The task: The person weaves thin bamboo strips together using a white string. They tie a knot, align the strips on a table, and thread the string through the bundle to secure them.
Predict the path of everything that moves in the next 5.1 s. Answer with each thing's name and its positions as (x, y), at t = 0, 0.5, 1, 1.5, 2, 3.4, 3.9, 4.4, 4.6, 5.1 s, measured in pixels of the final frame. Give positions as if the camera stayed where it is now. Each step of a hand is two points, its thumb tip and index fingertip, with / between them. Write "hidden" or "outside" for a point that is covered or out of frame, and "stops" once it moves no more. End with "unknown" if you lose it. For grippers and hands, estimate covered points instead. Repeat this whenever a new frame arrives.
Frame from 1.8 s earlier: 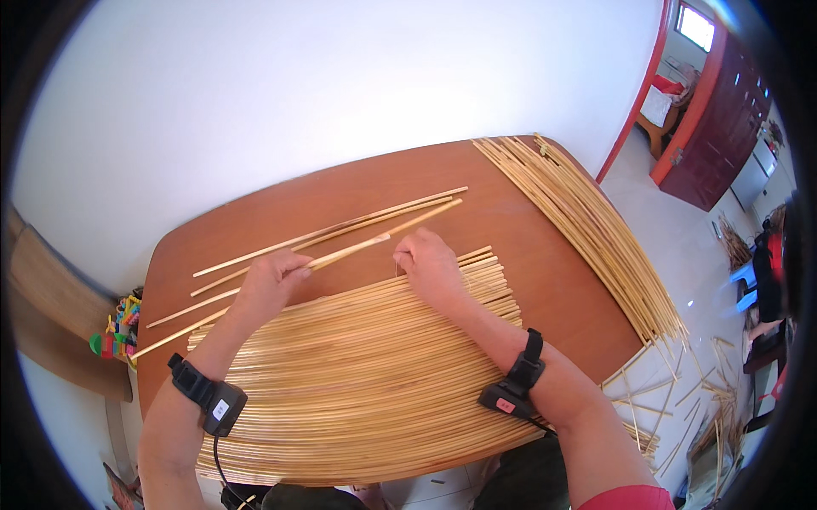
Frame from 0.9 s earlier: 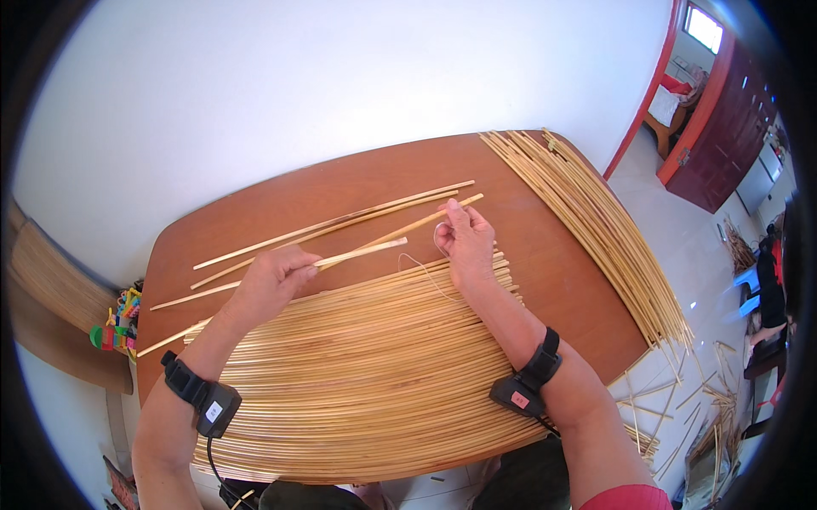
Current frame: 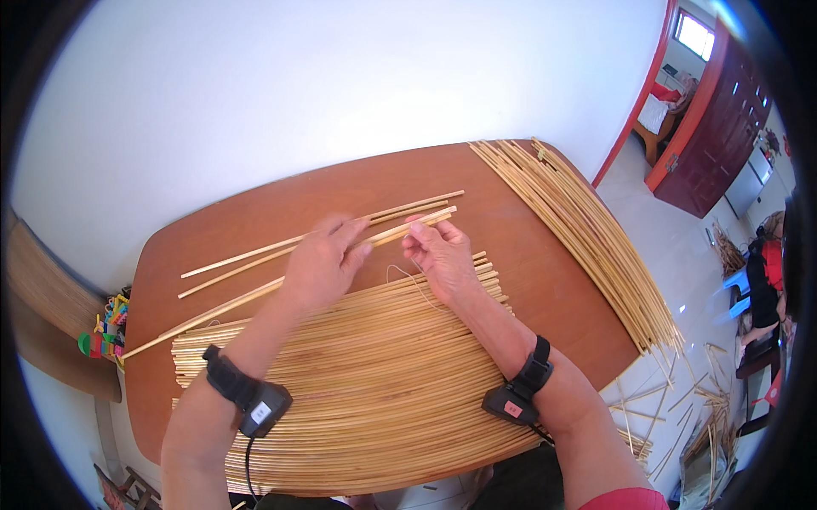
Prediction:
pair of thin bamboo strips: (296, 274) (293, 252) (285, 260) (280, 250) (279, 254) (302, 247) (301, 253) (295, 256) (287, 260) (275, 238)
white string: (411, 277) (413, 277) (419, 277) (428, 273) (430, 272) (394, 278) (395, 275) (394, 275) (396, 272) (411, 276)
left hand: (367, 237)/(362, 233) (337, 251)/(355, 248) (323, 244)/(332, 238) (313, 240)/(318, 233) (319, 242)/(325, 234) (292, 248)/(296, 243) (296, 249)/(301, 246) (299, 250)/(301, 243) (301, 250)/(307, 243) (237, 231)/(249, 232)
right hand: (416, 224)/(411, 220) (443, 212)/(442, 214) (452, 211)/(448, 209) (474, 209)/(471, 207) (472, 208)/(468, 206) (420, 214)/(418, 213) (422, 214)/(423, 217) (421, 215)/(421, 214) (428, 214)/(427, 214) (447, 209)/(446, 209)

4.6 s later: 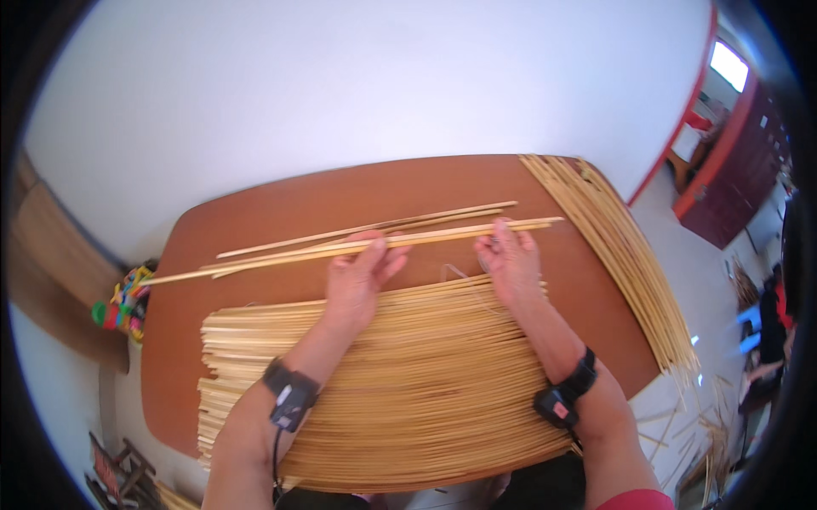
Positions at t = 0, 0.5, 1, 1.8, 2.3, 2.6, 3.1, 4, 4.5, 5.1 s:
pair of thin bamboo strips: (357, 247) (346, 223) (346, 222) (375, 225) (343, 223) (341, 221) (345, 222) (396, 230) (366, 242) (366, 275)
left hand: (377, 239)/(382, 234) (307, 211)/(320, 214) (302, 209)/(318, 212) (295, 214)/(307, 217) (308, 211)/(323, 216) (308, 210)/(323, 215) (305, 211)/(318, 215) (329, 223)/(341, 219) (398, 262)/(399, 255) (410, 262)/(434, 239)
right hand: (501, 222)/(498, 222) (516, 220)/(514, 220) (515, 220)/(515, 222) (505, 219)/(504, 222) (515, 221)/(513, 223) (517, 220)/(515, 223) (512, 219)/(509, 223) (483, 216)/(477, 222) (488, 217)/(485, 224) (470, 228)/(463, 229)

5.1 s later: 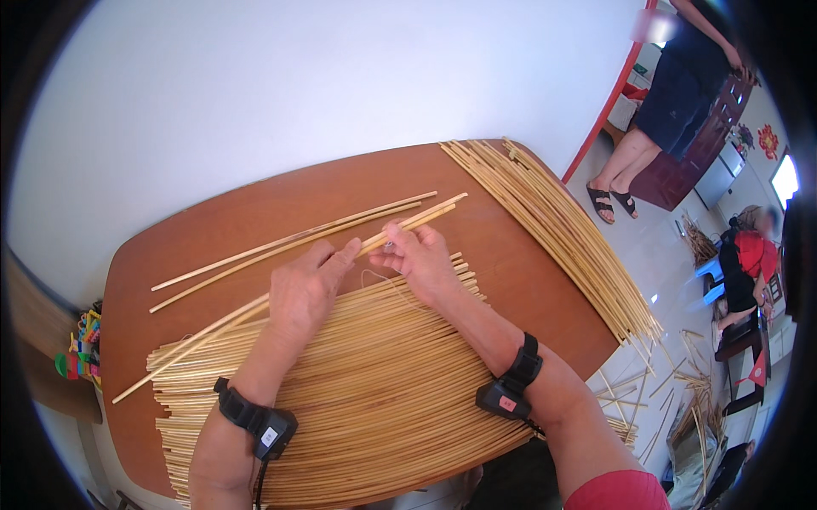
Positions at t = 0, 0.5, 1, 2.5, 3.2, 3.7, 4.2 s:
pair of thin bamboo strips: (294, 288) (277, 294) (262, 296) (262, 288) (294, 276) (294, 276) (297, 284)
white string: (386, 279) (387, 277) (400, 275) (399, 275) (385, 279) (387, 280) (431, 296)
right hand: (392, 225)/(386, 227) (399, 230)/(392, 227) (407, 229)/(403, 224) (407, 226)/(404, 224) (389, 232)/(384, 231) (399, 223)/(394, 225) (534, 269)/(520, 262)

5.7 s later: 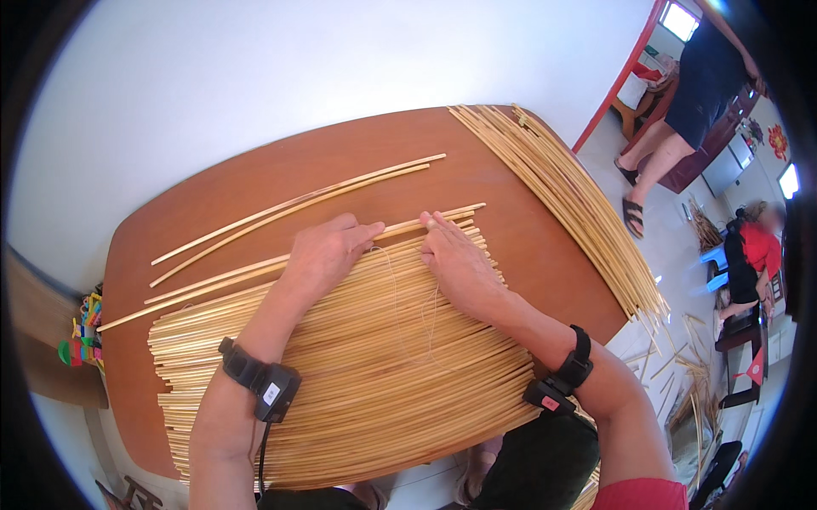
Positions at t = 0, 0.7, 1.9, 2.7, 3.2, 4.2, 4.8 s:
pair of thin bamboo strips: (296, 261) (291, 266) (304, 259) (318, 255) (326, 263) (290, 271) (286, 266)
white string: (411, 319) (411, 319) (398, 310) (398, 311) (399, 323) (423, 327) (429, 322)
left hand: (369, 245)/(379, 228) (363, 245)/(363, 239) (380, 239)/(383, 225) (381, 239)/(384, 223) (386, 249)/(389, 239) (405, 267)/(419, 244) (408, 267)/(422, 242)
right hand: (429, 253)/(432, 250) (431, 252)/(434, 247) (404, 273)/(405, 276) (409, 266)/(407, 270) (429, 257)/(430, 252) (461, 242)/(457, 237) (463, 240)/(460, 239)

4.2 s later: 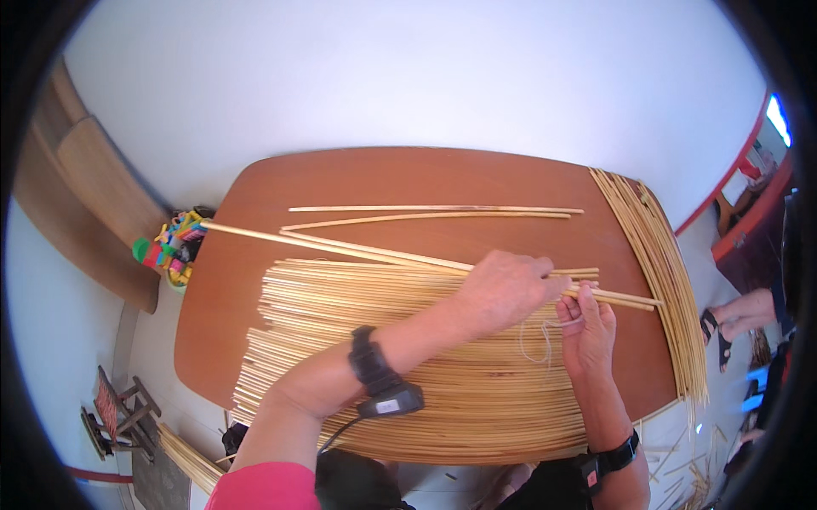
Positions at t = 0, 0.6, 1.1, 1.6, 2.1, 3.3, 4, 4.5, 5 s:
pair of thin bamboo strips: (440, 265) (433, 260) (408, 244) (407, 249) (417, 246) (418, 249) (427, 248) stops
white string: (527, 349) (532, 346) (529, 333) (526, 337) (505, 310) (517, 301) (513, 300) (512, 297) (510, 304)
left hand: (544, 293)/(558, 278) (544, 294)/(559, 277) (509, 262)/(517, 249) (498, 262)/(502, 252) (487, 256)/(493, 247) stops
right hand: (585, 287)/(581, 282) (585, 287)/(581, 285) (568, 294)/(565, 289) (542, 311)/(535, 304) (519, 313)/(511, 307) (515, 319)/(507, 315) (519, 317)/(508, 313) (528, 316)/(517, 311) (525, 318)/(523, 304)

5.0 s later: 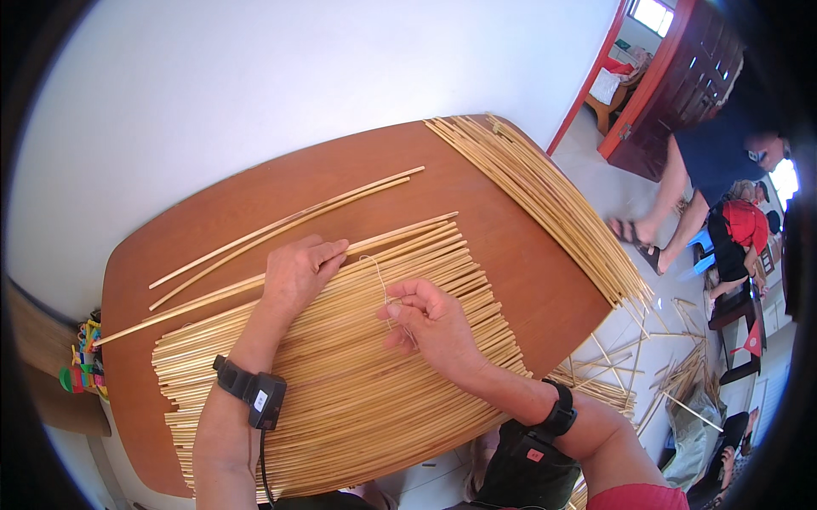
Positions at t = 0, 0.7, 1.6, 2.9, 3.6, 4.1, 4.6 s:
pair of thin bamboo strips: (278, 274) (288, 268) (327, 267) (278, 276) (262, 281) (270, 280) (277, 278)
white string: (386, 293) (389, 306) (396, 336) (418, 324) (392, 325) (382, 293) (387, 296)
left hand: (341, 256)/(343, 247) (346, 252)/(348, 243) (360, 265)/(371, 249) (377, 258)/(379, 243) (359, 255)/(358, 247) (351, 257)/(354, 248) (349, 259)/(351, 250)
right hand: (395, 307)/(389, 292) (423, 280)/(415, 272) (458, 243)/(451, 248) (467, 238)/(459, 239) (428, 284)/(414, 279) (401, 310)/(388, 302) (403, 308)/(389, 290)

